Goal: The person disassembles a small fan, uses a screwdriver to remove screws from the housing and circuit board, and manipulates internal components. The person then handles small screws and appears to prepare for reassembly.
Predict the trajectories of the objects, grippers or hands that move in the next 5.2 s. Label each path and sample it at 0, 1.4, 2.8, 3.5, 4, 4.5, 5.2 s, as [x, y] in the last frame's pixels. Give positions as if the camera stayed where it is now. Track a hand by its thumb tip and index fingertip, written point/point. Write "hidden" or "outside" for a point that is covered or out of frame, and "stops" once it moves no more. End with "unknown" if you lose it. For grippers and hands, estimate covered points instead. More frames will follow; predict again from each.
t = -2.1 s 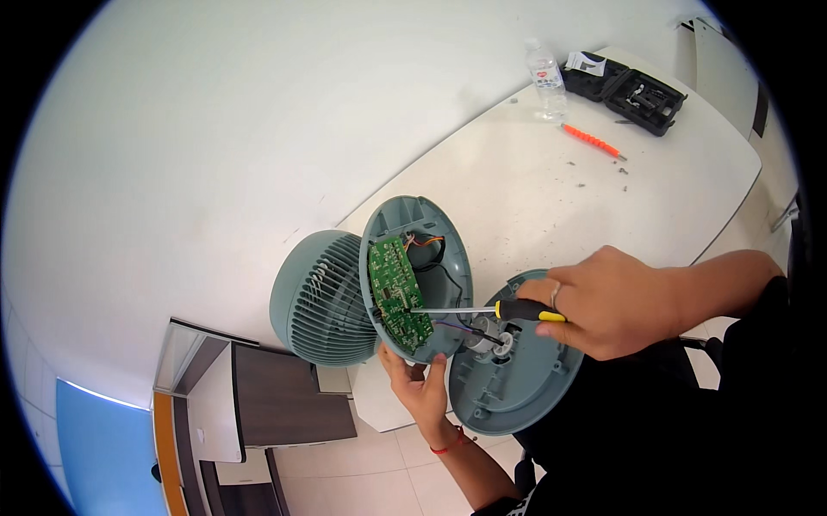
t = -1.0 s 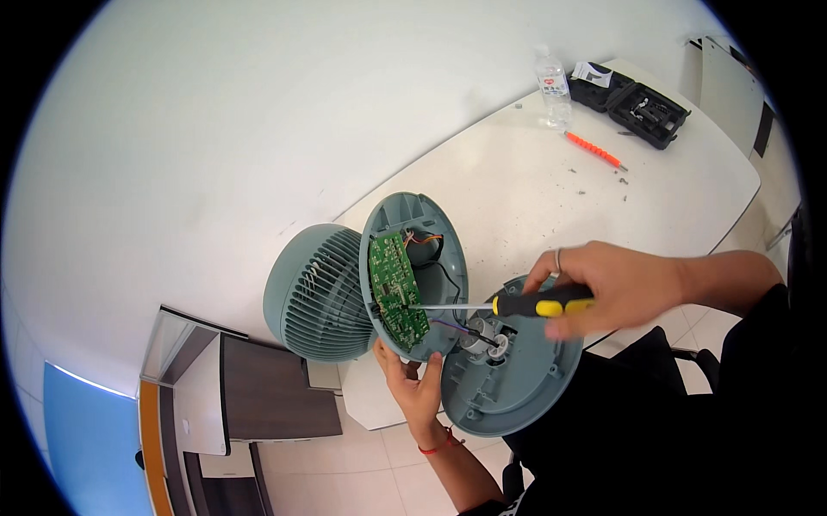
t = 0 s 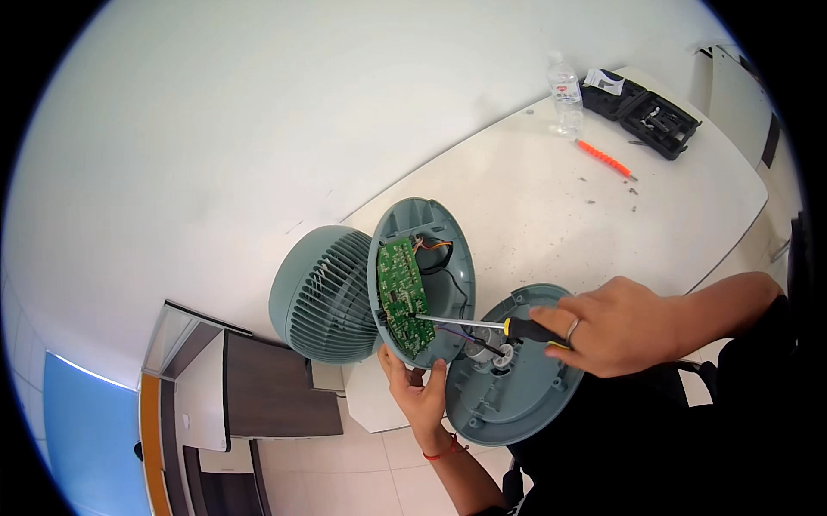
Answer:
black and yellow screwdriver: [509, 328] [517, 298] [511, 296] [513, 284] [509, 288] [509, 281] [549, 287]
left hand: [443, 358]/[400, 329] [445, 353]/[407, 321] [440, 359]/[391, 331] [441, 357]/[391, 328] [440, 359]/[388, 330] [441, 356]/[391, 329] [445, 356]/[401, 347]
right hand: [565, 354]/[552, 313] [560, 310]/[558, 300] [563, 319]/[550, 284] [557, 307]/[552, 274] [560, 309]/[546, 279] [553, 305]/[558, 272] [591, 308]/[591, 275]

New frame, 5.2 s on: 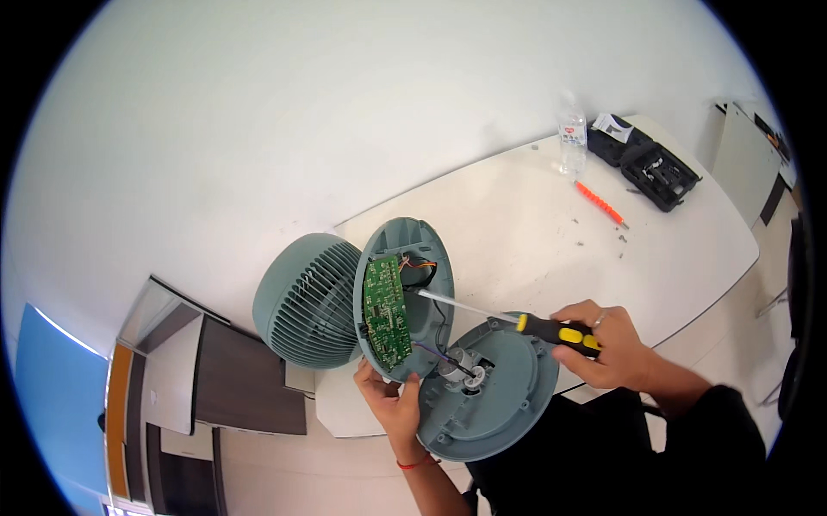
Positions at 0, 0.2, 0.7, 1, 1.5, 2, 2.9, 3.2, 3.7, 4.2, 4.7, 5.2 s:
teal desk fan with opened base: [384, 310] [391, 311] [398, 327] [402, 324] [398, 323] [396, 319] [389, 315] stops
black and yellow screwdriver: [522, 322] [612, 281] [633, 285] [638, 282] [650, 266] [639, 272] [649, 274] [645, 276] [650, 273] [640, 295] [641, 306] [636, 304]
small metal screw: hidden hidden hidden hidden hidden hidden [591, 242] [581, 260] [568, 255] [550, 250] [558, 274] [552, 272]
left hand: [414, 374]/[373, 359] [410, 375]/[372, 357] [396, 387]/[347, 367] [394, 381]/[351, 366] [392, 382]/[357, 370] [370, 446]/[364, 422] [584, 267]/[588, 249] [570, 256]/[572, 251] [583, 262]/[583, 258] [548, 256]/[549, 242] [551, 278]/[556, 267] [549, 279]/[553, 264]
right hand: [559, 348]/[564, 317] [630, 309]/[631, 291] [653, 300]/[651, 290] [660, 294]/[657, 287] [672, 282]/[664, 270] [658, 292]/[659, 275] [666, 298]/[668, 290] [667, 296]/[667, 289] [674, 291]/[670, 286] [674, 299]/[663, 295] [675, 308]/[665, 300] [670, 310]/[663, 300]

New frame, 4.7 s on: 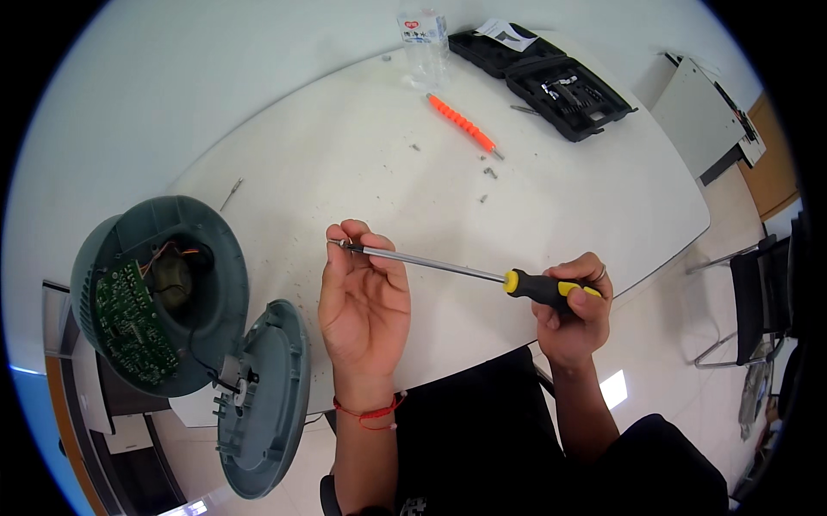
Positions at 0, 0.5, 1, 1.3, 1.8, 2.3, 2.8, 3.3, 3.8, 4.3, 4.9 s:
teal desk fan with opened base: [171, 307] [171, 307] [171, 307] [171, 307] [171, 307] [176, 305] [186, 309] [188, 318] [188, 316] stops
black and yellow screwdriver: [512, 281] [501, 281] [495, 281] [465, 270] [349, 277] [366, 283] [356, 305] [348, 303] [348, 296] [345, 275] [334, 272]
small metal screw: [339, 241] [334, 238] [341, 230] [314, 221] [225, 231] [248, 224] [244, 249] [231, 248] [229, 243] [230, 232] [225, 230]
left hand: [325, 251]/[327, 233] [329, 249]/[333, 225] [354, 263]/[365, 225] [430, 403]/[435, 360] [177, 503]/[172, 488] [199, 374]/[184, 358] [211, 383]/[198, 362] [218, 403]/[209, 386] [222, 402]/[212, 384] [224, 397]/[213, 377] [227, 393]/[215, 370]
right hand: [574, 292]/[556, 276] [563, 298]/[552, 276] [546, 316]/[541, 279] [516, 304]/[518, 271] [403, 319]/[402, 268] [410, 327]/[414, 285] [397, 343]/[397, 307] [392, 343]/[391, 299] [384, 343]/[409, 293] [405, 322]/[408, 288] [404, 310]/[448, 234]

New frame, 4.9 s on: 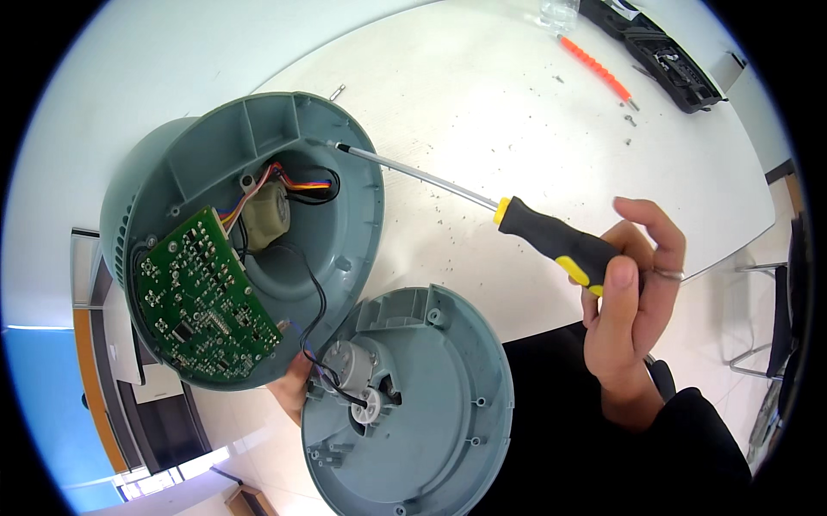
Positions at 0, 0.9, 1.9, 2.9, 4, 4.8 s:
teal desk fan with opened base: [255, 255] [259, 255] [295, 241] [302, 237] [304, 235] [304, 242]
black and yellow screwdriver: [503, 212] [506, 197] [526, 187] [537, 160] [531, 156] [531, 125]
left hand: [295, 354]/[279, 326] [302, 349]/[284, 319] [323, 348]/[303, 300] [307, 353]/[289, 310] [308, 360]/[286, 304] [310, 354]/[292, 321]
right hand: [605, 270]/[641, 192] [615, 270]/[665, 180] [599, 241]/[597, 207] [585, 220]/[576, 174] [602, 158]/[557, 195] [588, 169]/[562, 115]

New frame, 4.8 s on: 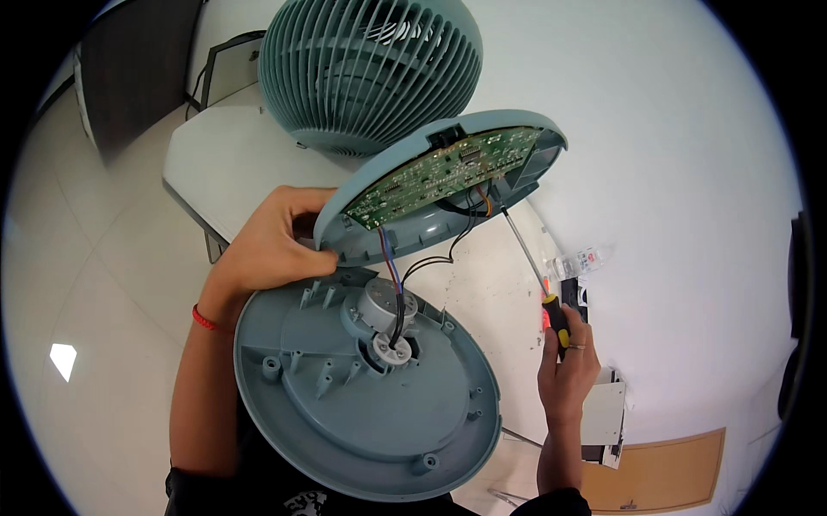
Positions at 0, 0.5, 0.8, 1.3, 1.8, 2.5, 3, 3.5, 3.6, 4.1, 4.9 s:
teal desk fan with opened base: [413, 204] [415, 200] [415, 204] [413, 204] [410, 200] [395, 190] [369, 179] [357, 179] [362, 179] [362, 177] [391, 194]
black and yellow screwdriver: [549, 299] [538, 304] [540, 304] [538, 304] [543, 302] [531, 302] stops
left hand: [336, 259]/[361, 225] [332, 260]/[360, 225] [339, 262]/[365, 224] [331, 262]/[370, 221] [327, 258]/[362, 226] [312, 263]/[328, 216] [284, 274]/[307, 228] [273, 277]/[296, 239] [281, 276]/[306, 235] [279, 280]/[308, 234] [323, 276]/[332, 229]
right hand: [548, 332]/[567, 307] [531, 335]/[554, 311] [559, 326]/[535, 327] [544, 328]/[531, 325] [537, 333]/[550, 316] [547, 323]/[529, 320] [523, 333]/[538, 312] [533, 339]/[556, 312] [526, 341]/[553, 317] [540, 333]/[540, 322] [519, 342]/[544, 315]

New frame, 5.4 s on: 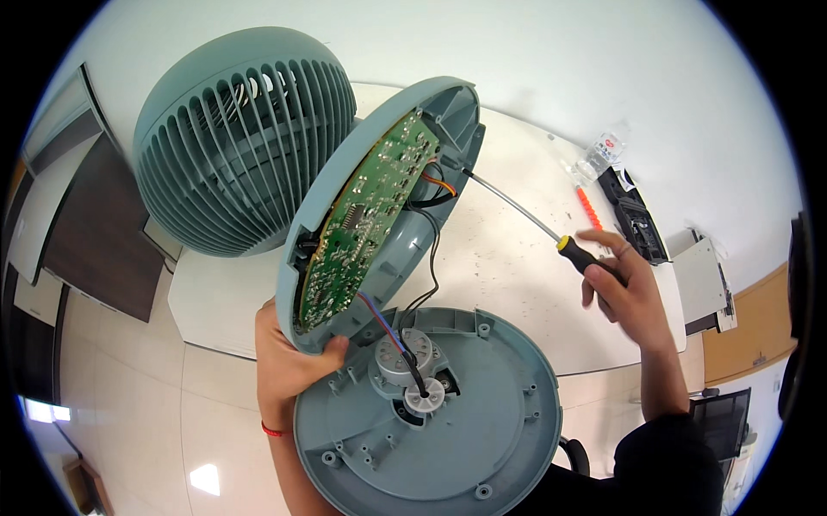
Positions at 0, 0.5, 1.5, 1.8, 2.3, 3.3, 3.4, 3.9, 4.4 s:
right hand: [592, 267]/[582, 254] [589, 262]/[576, 279] [590, 273]/[578, 272] [598, 264]/[581, 281] [595, 266]/[571, 290] [582, 292]/[575, 264] [576, 299]/[577, 259] [601, 279]/[568, 288] [599, 279]/[553, 287]

